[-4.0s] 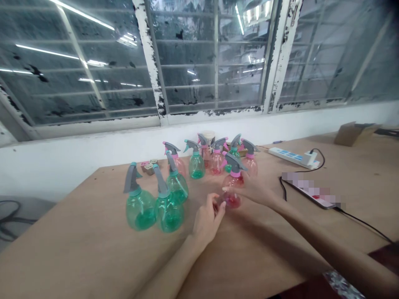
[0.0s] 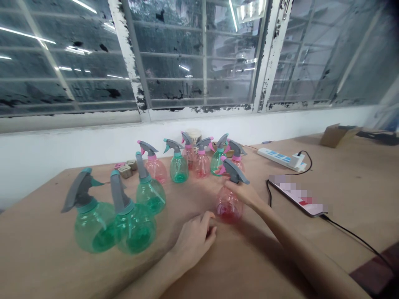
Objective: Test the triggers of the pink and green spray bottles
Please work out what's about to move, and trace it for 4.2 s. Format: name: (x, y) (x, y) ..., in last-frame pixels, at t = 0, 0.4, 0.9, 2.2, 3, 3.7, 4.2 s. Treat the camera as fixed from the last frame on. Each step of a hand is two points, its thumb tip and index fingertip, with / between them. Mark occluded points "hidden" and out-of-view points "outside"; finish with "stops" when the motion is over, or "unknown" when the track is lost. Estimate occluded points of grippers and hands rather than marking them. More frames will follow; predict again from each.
left hand: (211, 230)/(214, 222) (210, 229)/(213, 222) (210, 230)/(213, 224) (212, 230)/(214, 230) stops
right hand: (224, 180)/(222, 176) (221, 175)/(226, 180) (220, 176)/(220, 174) (221, 176)/(220, 171) (221, 177)/(220, 166) (221, 179)/(225, 182) (221, 178)/(218, 170)

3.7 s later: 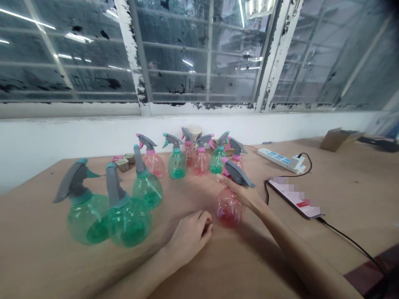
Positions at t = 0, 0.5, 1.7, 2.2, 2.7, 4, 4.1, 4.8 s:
pink spray bottle: (230, 199) (229, 198) (231, 198) (230, 196) (229, 196) (171, 195) stops
left hand: (208, 227)/(210, 227) (207, 227)/(209, 228) (207, 227)/(209, 228) (207, 227)/(209, 227) (207, 227)/(210, 227) (214, 242)/(215, 239) (215, 240)/(215, 239) (212, 238)/(214, 239)
right hand: (220, 176)/(223, 180) (219, 175)/(217, 167) (221, 177)/(229, 182) (220, 175)/(219, 167) (219, 176)/(220, 166) (148, 177)/(165, 158) (149, 185)/(169, 154) (230, 160)/(239, 154)

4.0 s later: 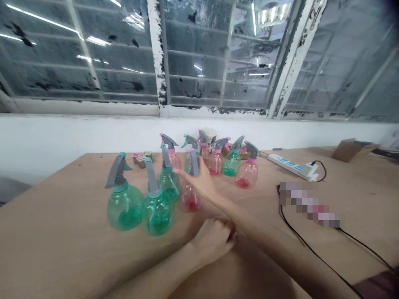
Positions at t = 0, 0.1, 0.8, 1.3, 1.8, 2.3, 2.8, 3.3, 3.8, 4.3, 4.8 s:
pink spray bottle: (191, 189) (192, 187) (192, 187) (192, 187) (182, 189) (155, 194) (137, 197) (121, 197) stops
pink spray bottle: (248, 169) (248, 169) (248, 169) (253, 175) (254, 176) (254, 178) (253, 179) (251, 181) (233, 191) (230, 189) (227, 187)
green spray bottle: (124, 202) (124, 202) (124, 202) (124, 202) (124, 202) (120, 191) (100, 194) (82, 193) stops
green spray bottle: (157, 208) (157, 208) (157, 208) (157, 208) (157, 208) (122, 225) (100, 234) (80, 234) stops
green spray bottle: (169, 180) (169, 180) (169, 180) (169, 180) (159, 177) (152, 167) (144, 172) (132, 173) stops
left hand: (233, 236)/(233, 234) (233, 234)/(232, 234) (230, 232)/(232, 233) (241, 221)/(237, 198) (210, 186)/(199, 174) (187, 187)/(180, 175) (176, 186)/(170, 178) (168, 187)/(166, 181) (201, 208)/(202, 201) stops
right hand: (177, 171)/(189, 155) (178, 178)/(193, 152) (247, 161)/(254, 156) (251, 164)/(254, 161) (252, 167)/(253, 168) (253, 168)/(253, 168) (253, 169)/(253, 168) (249, 172)/(248, 169) (224, 179)/(227, 159) unknown

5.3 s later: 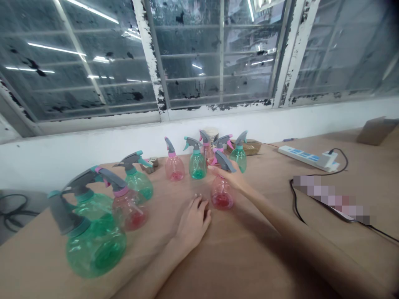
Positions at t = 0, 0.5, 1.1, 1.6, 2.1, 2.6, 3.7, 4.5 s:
pink spray bottle: (223, 186) (221, 190) (221, 195) stops
right hand: (210, 168)/(211, 162) (209, 173)/(210, 169) (207, 175)/(209, 175) (208, 177)/(206, 166) (208, 177)/(208, 170) (211, 177)/(212, 176) (209, 176)/(210, 172) (210, 170)/(211, 170)

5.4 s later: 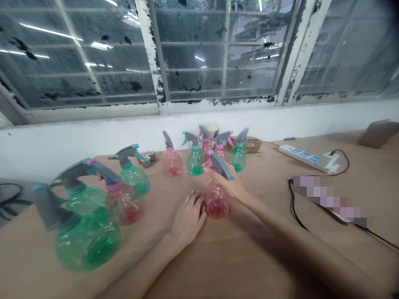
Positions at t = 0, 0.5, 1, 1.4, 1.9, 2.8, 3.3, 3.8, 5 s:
pink spray bottle: (217, 194) (218, 196) (217, 195) (217, 194) (217, 196) (210, 189) (183, 190) (156, 190) (156, 190)
left hand: (202, 208)/(205, 200) (203, 207)/(205, 200) (202, 208)/(205, 201) (202, 207)/(206, 201) (201, 207)/(204, 201) (217, 231)/(219, 231) (215, 228)/(216, 228) unknown
right hand: (207, 171)/(207, 168) (206, 171)/(211, 174) (206, 172)/(205, 168) (206, 173)/(206, 168) (205, 174)/(212, 176) (198, 166)/(199, 163) unknown

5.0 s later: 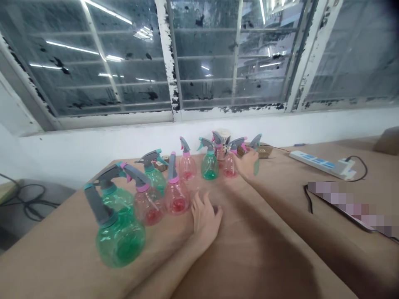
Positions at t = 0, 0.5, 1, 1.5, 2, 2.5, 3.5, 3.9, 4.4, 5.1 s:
pink spray bottle: (230, 162) (230, 163) (235, 173) (253, 196) (251, 192) (262, 194) (269, 199) (268, 196) stops
left hand: (215, 208)/(208, 194) (216, 210)/(210, 195) (216, 211)/(211, 195) (217, 211)/(213, 194) (217, 210)/(215, 195) (219, 209)/(217, 195) stops
right hand: (230, 153)/(246, 148) (226, 152)/(245, 146) (231, 167)/(244, 152) (244, 183)/(243, 172) (243, 175)/(238, 170) (255, 175)/(248, 166) (255, 173)/(255, 177) (257, 172)/(251, 164) (258, 172)/(252, 171) (259, 169)/(255, 168)

